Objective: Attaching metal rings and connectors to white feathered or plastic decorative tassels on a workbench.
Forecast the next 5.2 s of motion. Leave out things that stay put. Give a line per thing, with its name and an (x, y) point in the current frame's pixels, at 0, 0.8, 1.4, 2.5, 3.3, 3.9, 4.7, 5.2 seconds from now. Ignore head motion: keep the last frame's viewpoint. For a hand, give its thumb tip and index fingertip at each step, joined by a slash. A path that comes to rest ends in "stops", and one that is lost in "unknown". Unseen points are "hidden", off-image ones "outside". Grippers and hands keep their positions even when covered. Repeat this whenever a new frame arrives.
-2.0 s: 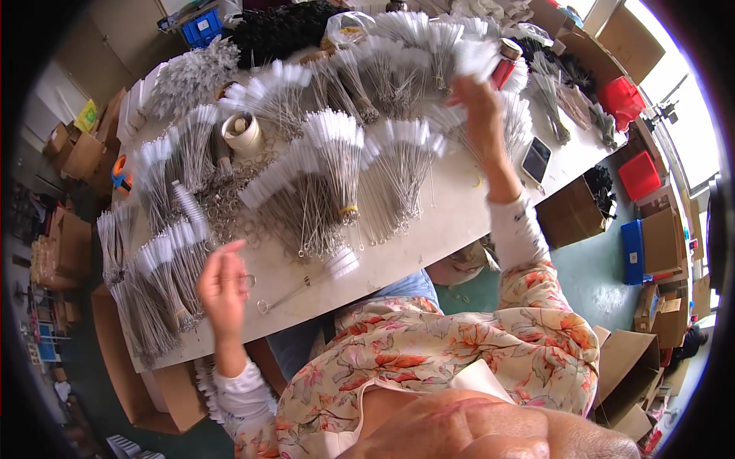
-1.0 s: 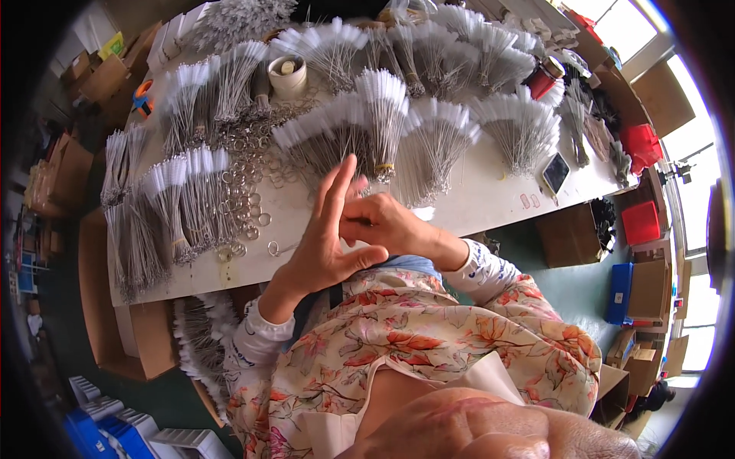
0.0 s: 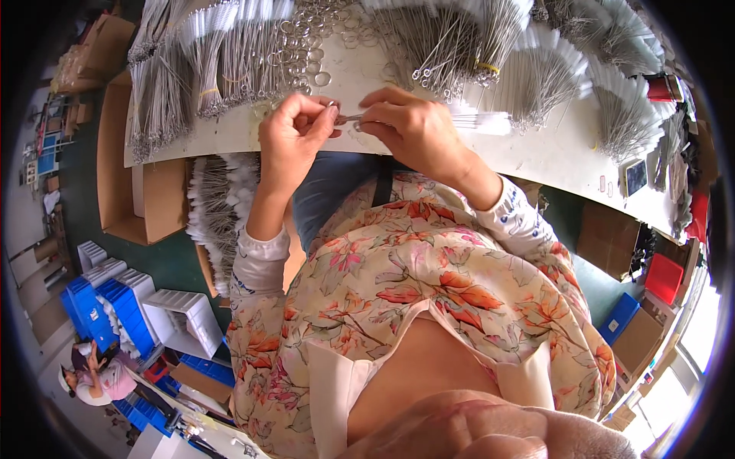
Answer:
white wire brushes on a metal ring: (442, 119) (383, 128) (378, 116) (249, 168) (231, 219) hidden hidden hidden
bunch of white wire brushes: (361, 124) (378, 101) (382, 123) (269, 150) (239, 214) hidden hidden hidden
left hand: (336, 111)/(328, 118) (349, 113)/(359, 79) (353, 85)/(348, 76) (244, 119)/(265, 117) (251, 213)/(247, 206) (237, 82)/(249, 64) outside outside
right hand: (372, 126)/(372, 123) (387, 106)/(375, 112) (381, 98)/(375, 96) (294, 146)/(285, 136) (327, 160)/(322, 160) (370, 96)/(363, 95) outside outside

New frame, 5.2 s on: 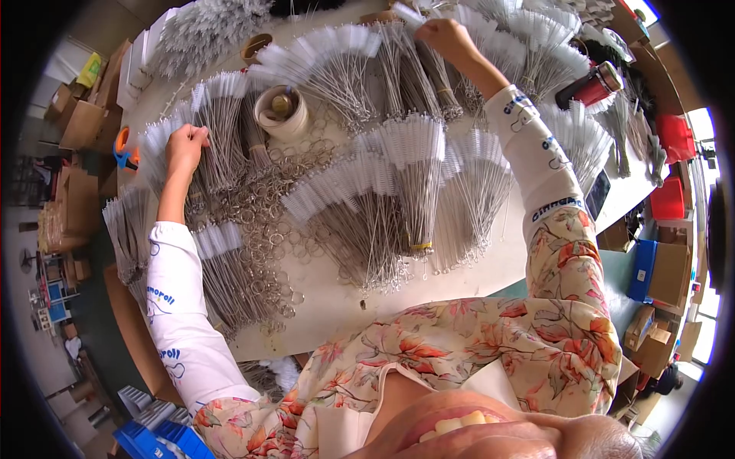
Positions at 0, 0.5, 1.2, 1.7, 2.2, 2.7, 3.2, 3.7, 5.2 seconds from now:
bunch of thin white wire brushes: (184, 124) (123, 114) (205, 213) (328, 280) (406, 246) (392, 309) (410, 326) (352, 292) (321, 318)
metal split ring: hidden hidden hidden hidden hidden hidden hidden (316, 282) (317, 297)
left hand: (207, 128)/(202, 137) (134, 136)/(138, 122) (212, 247)/(232, 245) (366, 270)/(367, 264) (394, 315)/(398, 315) (377, 332)/(373, 328) (379, 353)/(377, 351) (310, 318)/(313, 313) (314, 347)/(296, 341)
right hand: (418, 35)/(421, 33) (443, 26)/(445, 21) (528, 19)/(522, 22) (405, 306)/(388, 274) (415, 287)/(416, 288) (380, 328)/(385, 332) (394, 351)/(403, 351) (353, 316)/(348, 315) (325, 355)/(322, 352)

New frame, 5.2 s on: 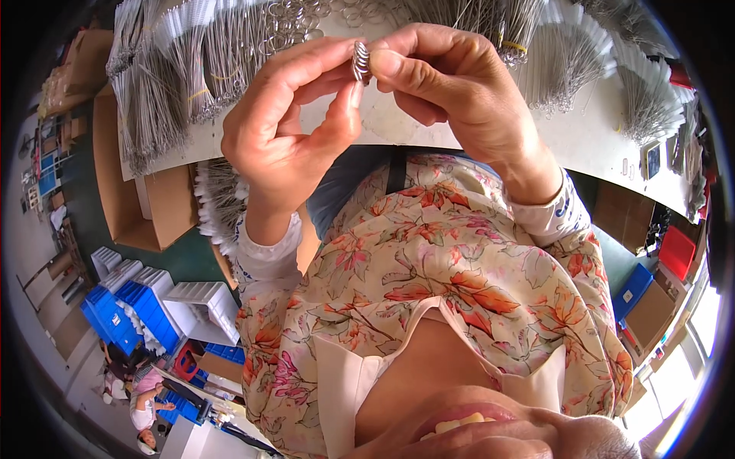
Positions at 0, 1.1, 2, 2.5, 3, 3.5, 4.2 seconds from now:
bunch of thin white wire brushes: (365, 67) (418, 102) stops
metal split ring: (358, 62) (314, 104) stops
bunch of white wire brushes: hidden hidden (147, 101) (105, 66) outside (426, 140) (459, 147)
left hand: (348, 82)/(330, 36) (256, 23)/(245, 26) (151, 93)/(154, 98) (116, 79)/(119, 71) (239, 27)/(265, 12) (485, 84)/(499, 65) (457, 153)/(465, 132)
right hand: (384, 58)/(368, 74) outside (592, 54)/(595, 60) (664, 74)/(655, 71) unknown

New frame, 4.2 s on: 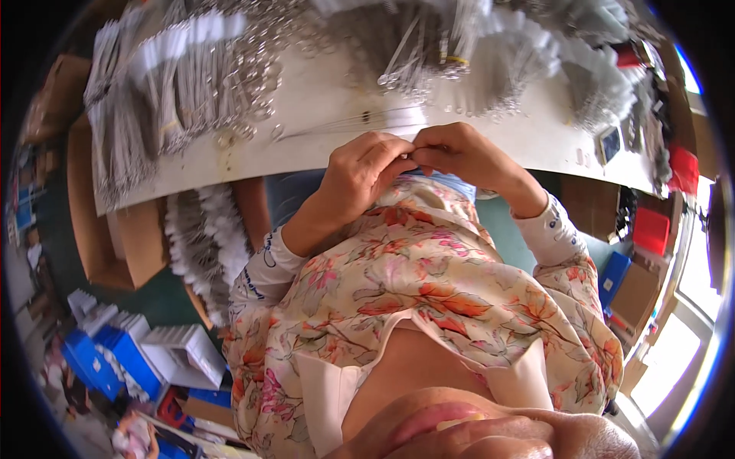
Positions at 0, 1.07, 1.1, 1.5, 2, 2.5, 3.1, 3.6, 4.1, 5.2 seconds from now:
bunch of thin white wire brushes: (356, 124) (328, 141) (327, 142) (362, 149) (329, 143) (333, 146) (314, 158) (196, 225) (172, 257) (218, 241)
metal split ring: (277, 132) (286, 142) (287, 143) (307, 120) (297, 95) (285, 102) (256, 124) (168, 189) (117, 237) hidden
bunch of white wire brushes: (411, 158) (328, 145) (329, 145) (341, 113) (353, 123) (349, 132) (320, 138) (201, 208) (177, 240) (220, 240)
left hand: (411, 165)/(415, 142) (273, 136)/(283, 122) (276, 138)/(289, 125) (306, 131)/(305, 101) (289, 102)/(282, 65) (274, 99)/(284, 84) (237, 117)/(252, 111) (138, 192)/(149, 179) (99, 238)/(105, 204) (227, 236)/(218, 235)
right hand: (418, 157)/(417, 161) (333, 144)/(332, 142) (336, 145)/(335, 145) (343, 120)/(342, 131) (319, 102)/(322, 104) (321, 108)/(313, 114) (304, 127)/(295, 127) (209, 190)/(203, 183) (111, 224)/(124, 222) (266, 147)/(268, 145)

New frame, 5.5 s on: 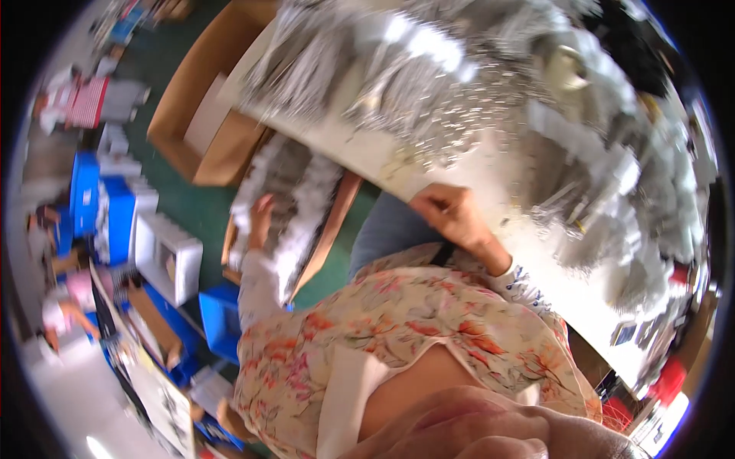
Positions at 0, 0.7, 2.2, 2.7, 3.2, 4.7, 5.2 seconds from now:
bunch of small white wire brushes: hidden hidden outside outside outside (634, 152) (599, 200)
left hand: (272, 203)/(271, 195) outside outside outside outside (614, 175)/(614, 163) (571, 245)/(581, 232)
right hand: (420, 205)/(420, 203) (639, 119)/(637, 117) (638, 135)/(636, 136) (653, 138)/(649, 137) (673, 169)/(670, 168) (619, 153)/(610, 127) (597, 197)/(590, 186)

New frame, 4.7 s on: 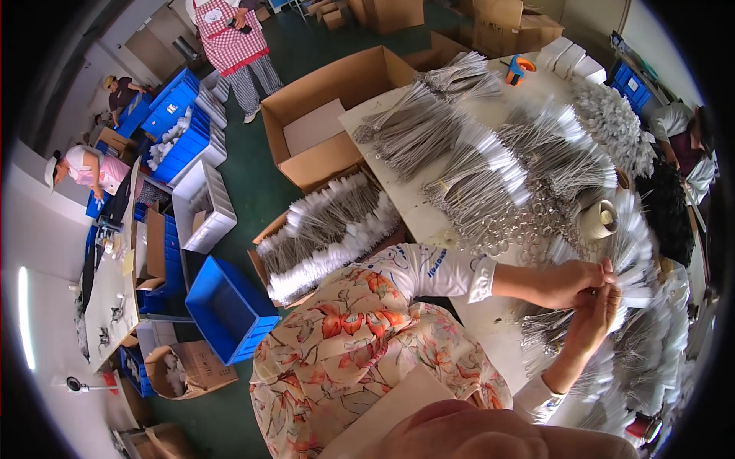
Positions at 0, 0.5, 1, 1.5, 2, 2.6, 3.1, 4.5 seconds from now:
bunch of small white wire brushes: (620, 287) (579, 320) (506, 348) (532, 416) (525, 326) (524, 359) (530, 356) (514, 284)
metal split ring: hidden hidden hidden hidden (529, 304) (519, 319) (502, 315) (513, 280)
left hand: (597, 301)/(600, 293) (542, 342)/(554, 335) (492, 356)/(513, 342) (517, 275)/(520, 269) (530, 296)/(529, 300) (516, 315)/(526, 311) (498, 309)/(517, 307) (504, 278)/(525, 271)
right hand: (608, 287)/(608, 267) (581, 324)/(577, 313) (498, 355)/(492, 354) (507, 374)/(509, 371) (525, 328)/(523, 325) (505, 337)/(509, 335) (486, 333)/(493, 329) (517, 288)/(512, 290)

